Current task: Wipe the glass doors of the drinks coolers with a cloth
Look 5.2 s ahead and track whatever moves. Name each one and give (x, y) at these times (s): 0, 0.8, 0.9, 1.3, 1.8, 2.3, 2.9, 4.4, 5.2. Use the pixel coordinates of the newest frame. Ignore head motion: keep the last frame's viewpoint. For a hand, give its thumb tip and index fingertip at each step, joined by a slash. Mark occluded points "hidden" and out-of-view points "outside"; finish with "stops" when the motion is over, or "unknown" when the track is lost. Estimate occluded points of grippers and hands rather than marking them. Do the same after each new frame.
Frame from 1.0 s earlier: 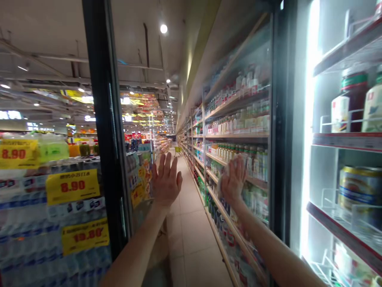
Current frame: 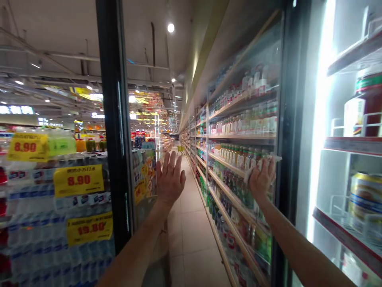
crumpled whitish cleaning cloth: (261, 169) (213, 158) (231, 153) (204, 162) (212, 147) (234, 140) (208, 145) (187, 154) (144, 120)
left hand: (182, 171)/(181, 156) (182, 172)/(181, 157) (182, 172)/(181, 157) (182, 171)/(181, 156) (181, 171)/(181, 156) (181, 172)/(181, 157) (177, 167)/(175, 152) (191, 167)/(190, 155) (160, 137)/(158, 123)
right hand: (251, 168)/(258, 157) (215, 168)/(211, 155) (226, 162)/(224, 149) (208, 170)/(202, 157) (208, 159)/(205, 145) (225, 144)/(226, 131) (207, 161)/(202, 147) (214, 150)/(217, 133) (214, 158)/(214, 143)

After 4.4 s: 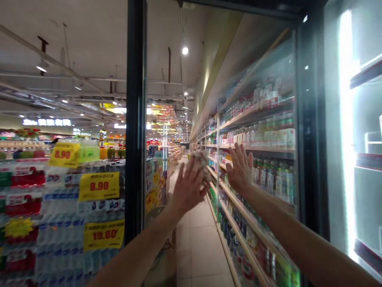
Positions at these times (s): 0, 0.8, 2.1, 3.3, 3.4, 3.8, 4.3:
crumpled whitish cleaning cloth: (201, 167) (162, 135) (210, 189) (196, 159) (169, 136) (187, 158) (181, 155)
left hand: (204, 181)/(204, 168) (175, 150)/(174, 137) (206, 195)/(215, 184) (195, 170)/(205, 157) (180, 154)/(183, 138) (188, 171)/(194, 160) (183, 169)/(188, 156)
right hand: (227, 164)/(230, 147) (227, 172)/(227, 157) (236, 173)/(241, 157) (240, 173)/(240, 158) stops

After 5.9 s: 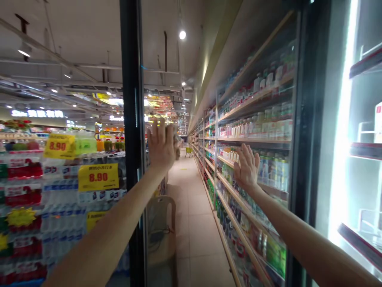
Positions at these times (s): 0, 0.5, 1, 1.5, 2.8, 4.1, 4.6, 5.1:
crumpled whitish cleaning cloth: (168, 137) (178, 144) (173, 144) (173, 144) (211, 169) (175, 153) (177, 161) (193, 174)
left hand: (179, 143)/(176, 126) (188, 152)/(186, 134) (184, 149)/(180, 132) (182, 149)/(181, 133) (213, 176)/(223, 165) (184, 160)/(183, 145) (184, 169)/(187, 155) (198, 183)/(205, 169)

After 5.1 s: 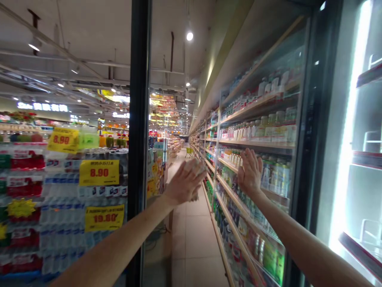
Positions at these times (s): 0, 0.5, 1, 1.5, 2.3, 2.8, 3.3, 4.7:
crumpled whitish cleaning cloth: (195, 175) (186, 185) (197, 175) (203, 157) (209, 183) (216, 185) hidden (213, 192)
left hand: (199, 183)/(207, 170) (189, 190)/(197, 178) (199, 176)/(209, 165) (201, 167)/(203, 145) (193, 181)/(193, 165) (193, 188)/(193, 173) stops
right hand: (240, 167)/(242, 153) (239, 167)/(241, 153) (240, 167)/(242, 153) (202, 164)/(205, 145) (213, 187)/(208, 174) (220, 192)/(218, 180) unknown

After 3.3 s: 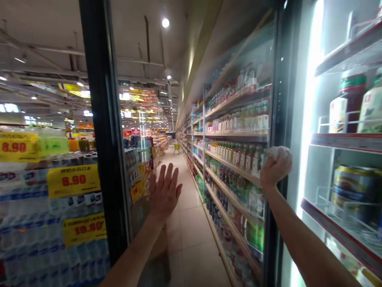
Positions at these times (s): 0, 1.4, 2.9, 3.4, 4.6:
crumpled whitish cleaning cloth: hidden (199, 183) (198, 187) (199, 183) (204, 194)

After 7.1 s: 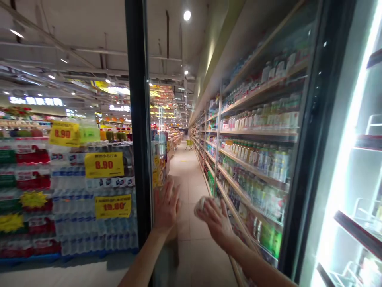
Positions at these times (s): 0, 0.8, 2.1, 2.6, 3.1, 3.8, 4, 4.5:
crumpled whitish cleaning cloth: (204, 207) (236, 179) (228, 179) (259, 172) (223, 181) (269, 170) (241, 174) (261, 175)
left hand: (178, 198)/(181, 186) (178, 196)/(181, 185) (177, 196)/(180, 185) (190, 184)/(192, 170) stops
right hand: (210, 213)/(198, 208) (231, 192)/(226, 179) (232, 190)/(225, 179) (257, 177)/(257, 164) (229, 190)/(222, 179) (260, 177)/(264, 164) (240, 184)/(239, 172) (256, 181)/(259, 168)

